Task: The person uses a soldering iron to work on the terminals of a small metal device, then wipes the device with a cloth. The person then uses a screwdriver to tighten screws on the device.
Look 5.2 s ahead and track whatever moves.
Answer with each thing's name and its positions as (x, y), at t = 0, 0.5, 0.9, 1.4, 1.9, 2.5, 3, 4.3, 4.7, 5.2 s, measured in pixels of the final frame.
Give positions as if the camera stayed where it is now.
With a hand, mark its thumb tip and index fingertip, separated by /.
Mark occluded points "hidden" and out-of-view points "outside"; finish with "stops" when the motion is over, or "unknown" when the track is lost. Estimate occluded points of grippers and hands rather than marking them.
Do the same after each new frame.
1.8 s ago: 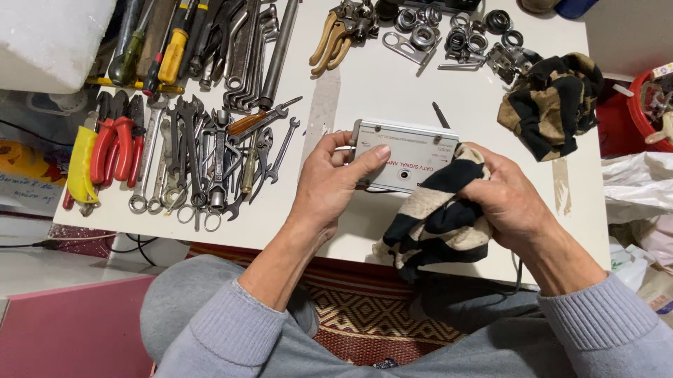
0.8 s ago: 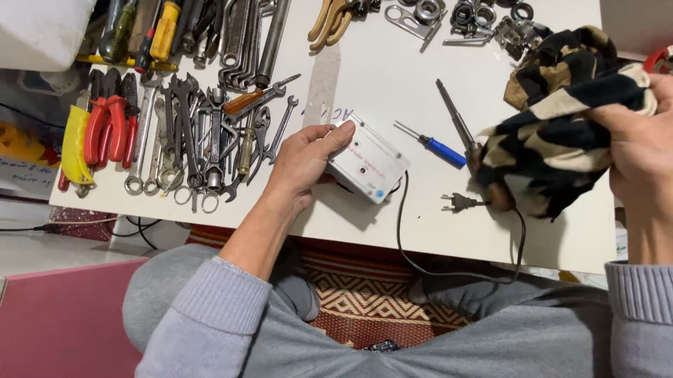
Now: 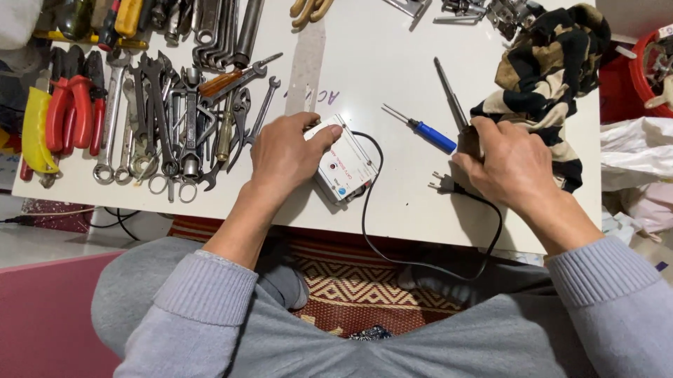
large wooden-handled screwdriver: (467, 136) (476, 86) (416, 200) (428, 159) (432, 125) (387, 99) stops
small blue-handled screwdriver: (423, 130) (423, 130) (423, 130) (423, 130) (423, 130) (420, 131) (417, 148) (386, 153) (387, 151) (387, 146)
left hand: (340, 126)/(316, 116) (369, 202)/(328, 118) (355, 203)/(327, 112) (358, 201)/(329, 113) (359, 203)/(331, 116) (352, 203)/(329, 119) (363, 205)/(334, 118) (353, 198)/(332, 117) stops
right hand: (456, 157)/(479, 121) (510, 99)/(528, 66) (525, 220)/(516, 181) (547, 153)/(574, 112) (474, 155)/(483, 136) (431, 146)/(438, 133) (422, 148)/(419, 135) (376, 148)/(391, 143) (363, 154)/(382, 147) (363, 152)/(382, 144)

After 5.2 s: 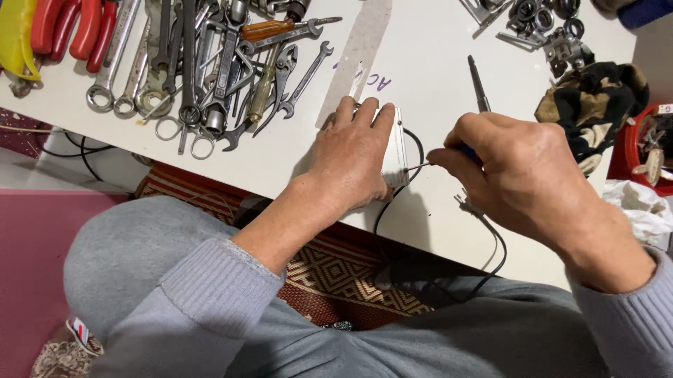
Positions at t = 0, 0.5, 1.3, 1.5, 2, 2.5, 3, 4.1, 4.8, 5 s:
small blue-handled screwdriver: (454, 155) (441, 164) (437, 167) (447, 165) (441, 165) (436, 165) (433, 170) (450, 120) (443, 122) (442, 123)
left hand: (380, 197)/(389, 107) (387, 198)/(387, 105) (381, 195)/(385, 110) (376, 182)/(385, 108) (376, 182)/(385, 107) (370, 180)/(386, 106) (388, 191)/(387, 108) (387, 201)/(383, 108) stops
right hand: (436, 156)/(462, 154) (443, 168)/(456, 161) (431, 172)/(462, 172) (451, 183)/(446, 145) (459, 159)/(446, 148) (445, 168)/(433, 155) (453, 178)/(453, 173) (447, 127)/(448, 111) (444, 130)/(445, 113) (445, 132)/(445, 116)

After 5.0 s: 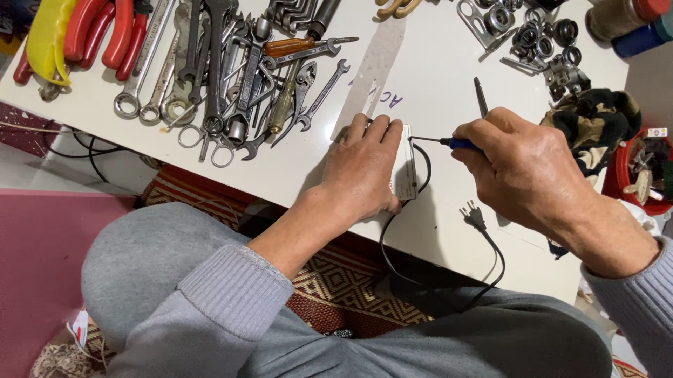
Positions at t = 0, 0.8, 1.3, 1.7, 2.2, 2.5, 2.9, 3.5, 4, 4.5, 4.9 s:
silver signal amplifier box with black cord: (403, 165) (403, 166) (403, 165) (403, 164) (400, 163) (392, 164) (388, 168) stops
small blue-handled screwdriver: (456, 143) (435, 133) (437, 135) (440, 127) (446, 124) (448, 144) (419, 150) (411, 149) (404, 140) (401, 136) (382, 137)
left hand: (397, 212)/(397, 122) (385, 199)/(397, 123) (392, 203)/(397, 122) (392, 202)/(396, 121) (388, 208)/(394, 114) (377, 217)/(370, 115) (372, 220)/(372, 127) (372, 220)/(371, 129) (372, 221)/(368, 124) stops
right hand: (458, 150)/(458, 136) (454, 127)/(455, 129) (439, 132)/(468, 138) (459, 125)/(454, 124) (436, 137)/(458, 130) (441, 154)/(439, 129) (415, 157)/(413, 139) (406, 156)/(406, 137) (406, 144)/(406, 134) (400, 139)/(406, 131) (403, 132)/(410, 139)

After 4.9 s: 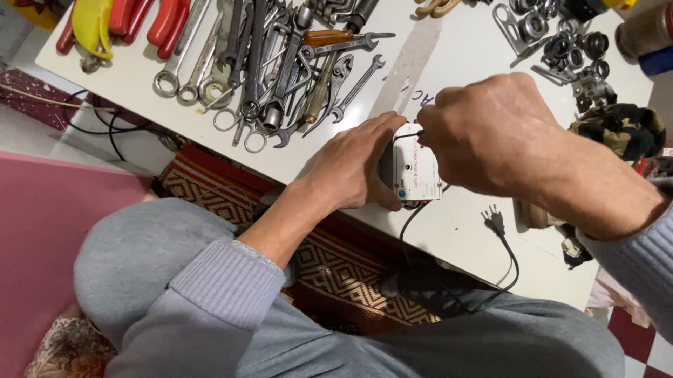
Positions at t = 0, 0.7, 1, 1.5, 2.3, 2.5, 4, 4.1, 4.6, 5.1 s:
silver signal amplifier box with black cord: (415, 164) (418, 165) (417, 166) (416, 166) (410, 162) (409, 162) (446, 169) (447, 166) (486, 122) (519, 70)
small blue-handled screwdriver: (420, 133) (464, 192) (451, 197) (446, 197) (409, 192) (409, 193) (484, 214) (489, 215) (554, 188) (557, 184)
left hand: (402, 216)/(405, 118) (399, 218)/(404, 126) (399, 218)/(403, 126) (396, 218)/(403, 131) (400, 218)/(402, 128) (396, 218)/(401, 129) (471, 174)/(417, 171) (462, 161)/(421, 168) (496, 100)/(463, 114) (552, 62)/(532, 55)
right hand: (443, 130)/(446, 138) (455, 195)/(455, 182) (445, 201)/(446, 189) (440, 203)/(443, 187) (439, 197)/(443, 201) (440, 199)/(441, 206) (485, 195)/(466, 203) (491, 193)/(470, 201) (565, 188)/(542, 153) (563, 200)/(549, 172)

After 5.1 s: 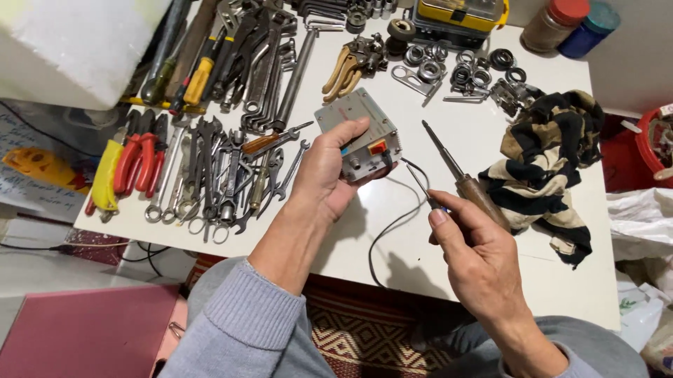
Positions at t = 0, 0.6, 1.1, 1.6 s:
silver signal amplifier box with black cord: (357, 132) (370, 131) (372, 135) (376, 136)
small blue-handled screwdriver: (433, 203) (441, 201) (442, 203) (447, 208)
left hand: (367, 122)/(369, 117) (386, 134)/(382, 124) (388, 135)/(381, 123) (397, 141)/(372, 146)
right hand: (437, 216)/(429, 193) (442, 213)/(437, 191) (444, 215)/(439, 193) (444, 215)/(447, 192)

